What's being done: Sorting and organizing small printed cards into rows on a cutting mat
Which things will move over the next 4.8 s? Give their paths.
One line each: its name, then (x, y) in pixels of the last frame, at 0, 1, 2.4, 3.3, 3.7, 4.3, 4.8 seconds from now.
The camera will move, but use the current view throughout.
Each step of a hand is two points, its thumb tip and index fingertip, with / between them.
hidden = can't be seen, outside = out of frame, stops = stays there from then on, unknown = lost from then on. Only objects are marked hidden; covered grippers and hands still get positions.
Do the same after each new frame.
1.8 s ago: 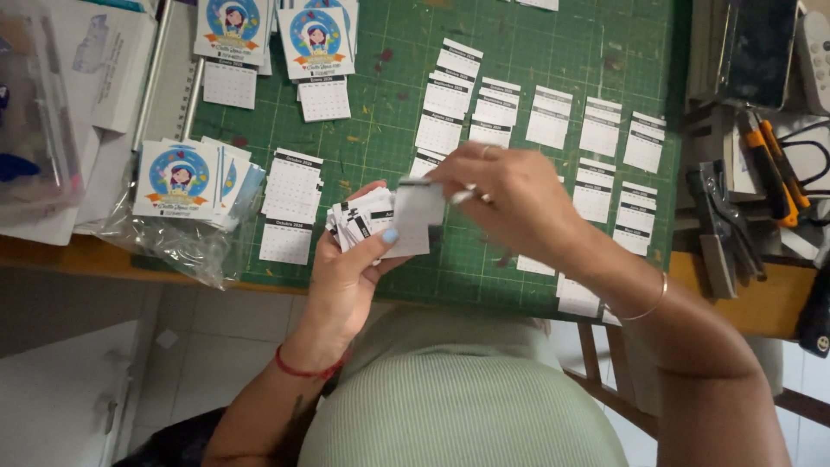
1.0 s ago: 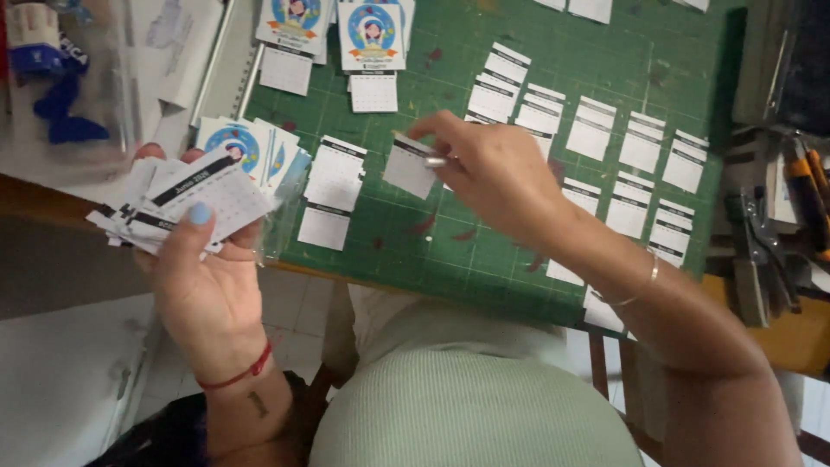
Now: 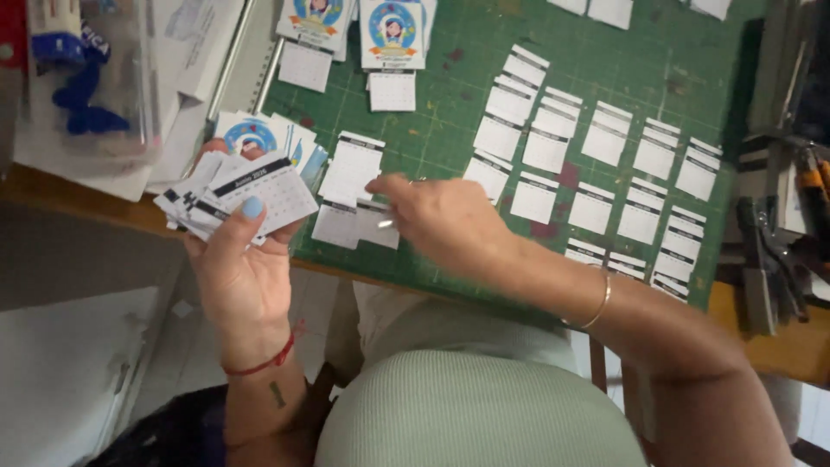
stack of small calendar cards: (231, 198) (225, 206) (332, 295) (332, 289) (321, 300) (352, 286) (337, 280)
silver craft knife: (388, 223) (406, 199) (401, 98) (373, 148) (370, 167) (392, 147) (357, 171)
small white calendar card: (376, 223) (386, 202) (386, 124) (359, 175) (352, 183) (368, 163) (345, 184)
left hand: (255, 206)/(216, 154) (252, 216)/(211, 157) (320, 310)/(362, 285) (332, 307)/(362, 280) (324, 316)/(355, 282) (350, 296)/(386, 274) (339, 300)/(377, 260)
right hand: (399, 201)/(376, 182) (420, 187)/(410, 179) (419, 100)/(403, 93) (384, 155)/(375, 144) (380, 174)/(361, 149) (405, 153)/(378, 125) (372, 170)/(355, 147)

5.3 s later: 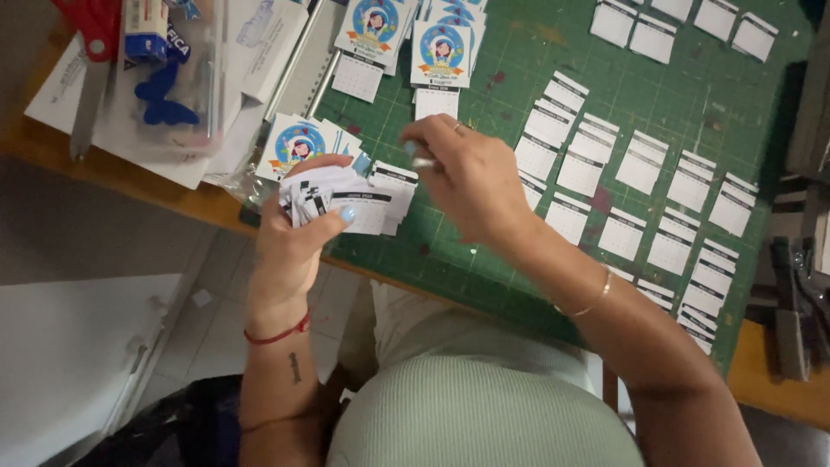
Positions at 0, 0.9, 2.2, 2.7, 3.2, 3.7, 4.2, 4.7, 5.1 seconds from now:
stack of small calendar cards: (327, 200) (287, 187) (306, 190) (307, 192) (292, 192) (293, 201) (301, 195) (319, 192) (313, 191)
silver craft knife: (424, 163) (425, 165) (414, 182) (407, 190) (411, 194) (417, 203) (421, 187) (464, 171) (454, 164)
small white calendar card: (394, 189) (386, 181) (377, 192) (376, 192) (381, 191) (385, 198) (386, 198) (404, 190) (409, 180)
small white calendar card: (359, 210) (328, 188) (340, 190) (330, 190) (326, 186) (322, 193) (333, 190) (369, 193) (397, 175)
left hand: (355, 217)/(344, 156) (326, 194)/(278, 146) (348, 195)/(314, 145) (344, 202)/(313, 153) (321, 200)/(290, 155) (323, 213)/(295, 159) (344, 202)/(309, 167) (354, 201)/(322, 157) (343, 195)/(305, 147)
right hand: (416, 160)/(411, 140) (417, 172)/(412, 155) (399, 184)/(399, 174) (421, 175)/(398, 160) (419, 170)/(413, 165) (425, 183)/(418, 173) (417, 195)/(416, 174) (434, 178)/(425, 167) (437, 175)/(412, 141)

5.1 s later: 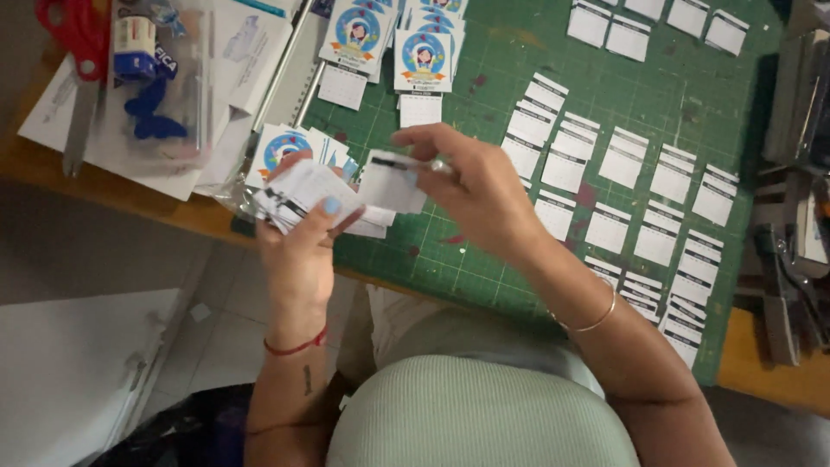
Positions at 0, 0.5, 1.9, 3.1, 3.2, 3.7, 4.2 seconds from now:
stack of small calendar cards: (305, 198) (291, 181) (393, 203) (422, 210) (433, 216) (556, 226) (540, 247)
silver craft knife: (440, 167) (383, 200) (454, 169) (481, 203) (501, 215) (641, 247) (799, 321)
small white calendar card: (397, 184) (370, 198) hidden hidden hidden hidden hidden
small white calendar card: (386, 180) (368, 204) hidden (374, 196) stops
small white calendar card: hidden hidden hidden (430, 215) (441, 221) (577, 237) (717, 273)
left hand: (334, 201)/(295, 157) (297, 188)/(287, 151) (390, 240)/(357, 134) (428, 223)/(440, 176) (436, 233)/(452, 180) (571, 244)/(580, 197) (553, 258)/(559, 217)
right hand: (424, 178)/(397, 147) (389, 194)/(387, 179) (410, 214)/(395, 182) (469, 203)/(476, 173) (491, 208)/(480, 180) (622, 231)/(621, 192) (752, 278)/(759, 270)

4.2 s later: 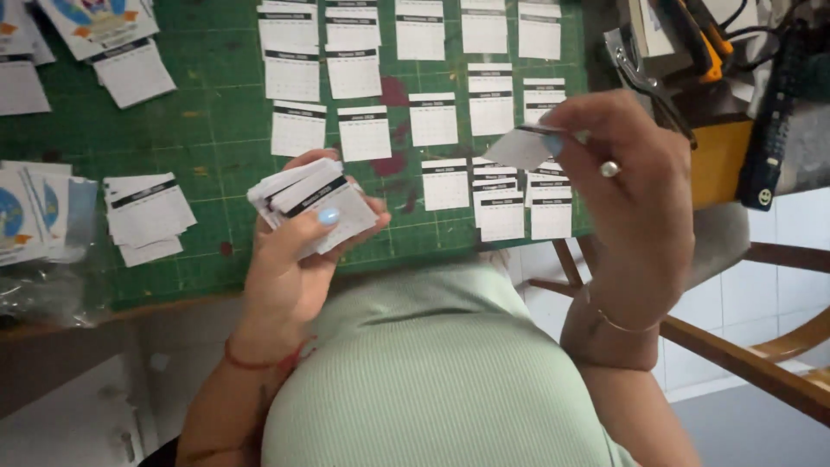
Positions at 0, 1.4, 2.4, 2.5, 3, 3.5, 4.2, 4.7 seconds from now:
stack of small calendar cards: (315, 208) (406, 286) (362, 243) (357, 244) (300, 239) (276, 247) (293, 240) (327, 232)
silver craft knife: (610, 167) (479, 206) (439, 246) (444, 244) (473, 197) (391, 209) (679, 142) (378, 256)
small white calendar card: (521, 147) (453, 197) (374, 255) (371, 252) (369, 191) (350, 206) (358, 204) (358, 204)
small white calendar card: hidden hidden hidden hidden hidden (293, 256) (309, 252) (343, 240)
left hand: (330, 215)/(329, 158) (414, 305)/(443, 258) (403, 269)/(389, 203) (392, 262)/(379, 200) (330, 254)/(316, 202) (299, 257)/(291, 203) (319, 247)/(308, 197) (361, 247)/(351, 198)
right hand: (558, 136)/(555, 126) (467, 185)/(455, 182) (399, 240)/(408, 231) (408, 225)/(405, 228) (439, 171)/(438, 175) (406, 176)/(415, 201) (641, 111)/(623, 132) (341, 241)/(353, 208)

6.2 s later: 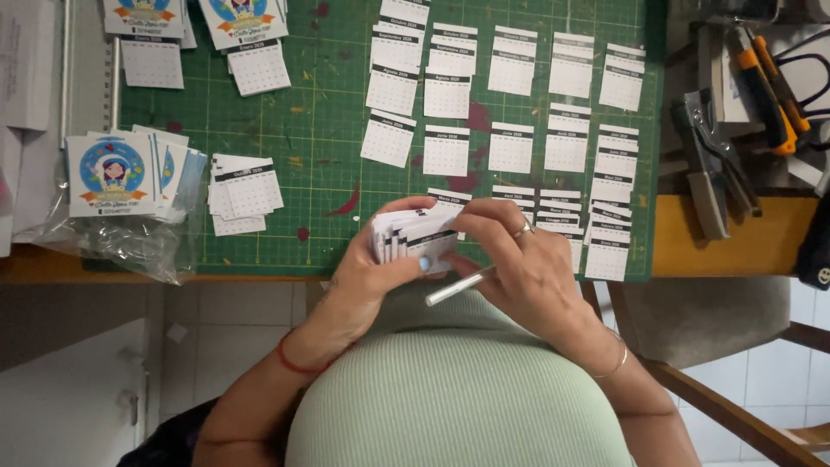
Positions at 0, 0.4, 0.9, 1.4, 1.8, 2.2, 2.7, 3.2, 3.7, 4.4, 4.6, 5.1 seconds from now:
stack of small calendar cards: (410, 237) (413, 238) (415, 240) (406, 238) (359, 240) (374, 222) (386, 223) (387, 221) (390, 220) (372, 205) (373, 187) (396, 187)
silver craft knife: (459, 287) (456, 294) (467, 305) (484, 289) (535, 162) (464, 56) (447, 65) (435, 64) (383, 81) (465, 69) (481, 110) (467, 169)
small white calendar card: (432, 250) (435, 251) (438, 253) (440, 250) (482, 157) (427, 101) (422, 99) (412, 106) (398, 109) stops
small white calendar card: hidden hidden hidden hidden hidden hidden hidden hidden hidden hidden (392, 190) (432, 191)
left hand: (435, 268)/(431, 199) (432, 268)/(431, 200) (440, 270)/(432, 206) (427, 265)/(420, 203) (386, 265)/(388, 212) (384, 242)/(411, 201) (390, 241)/(419, 202) (388, 239)/(418, 201) (391, 237)/(418, 200) (384, 228)/(399, 176) (391, 207)/(391, 156) (418, 204)/(412, 154)
right hand: (456, 257)/(453, 226) (453, 258)/(459, 245) (470, 244)/(460, 239) (473, 234)/(465, 235) (528, 158)/(513, 132) (460, 81)/(452, 75) (448, 81)/(446, 80) (440, 91)/(432, 86) (400, 95)/(399, 92) (464, 79)/(461, 76) (468, 123)/(453, 116) (464, 178)/(452, 167)

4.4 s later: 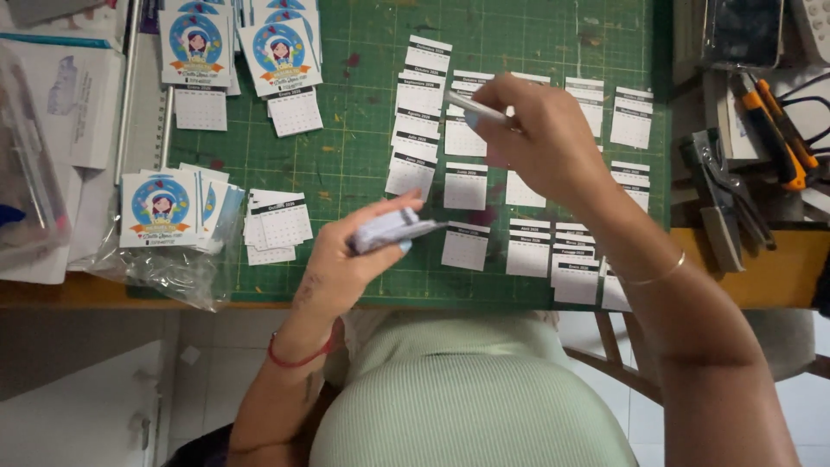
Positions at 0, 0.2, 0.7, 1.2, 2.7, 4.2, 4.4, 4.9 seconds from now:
stack of small calendar cards: (393, 232) (394, 215) (415, 215) (450, 242) (466, 232) (374, 241) (369, 234) (373, 229)
silver craft knife: (480, 109) (495, 146) (482, 199) (562, 98) (454, 131) (546, 230) (525, 266) (509, 274)
small white calendar card: hidden (414, 220) (451, 220) (529, 122) (472, 151) stops
left hand: (403, 253)/(418, 205) (411, 234)/(411, 186) (436, 231)/(430, 185) (456, 269)/(480, 234) (465, 259)/(488, 223) (396, 258)/(397, 212) (390, 249)/(387, 204) (387, 238)/(388, 197)
right hand: (479, 118)/(476, 115) (483, 157)/(469, 151) (479, 208)/(467, 198) (554, 118)/(550, 115) (481, 138)/(461, 127) (547, 226)/(538, 212) (519, 262)/(508, 255) (505, 276)/(491, 263)

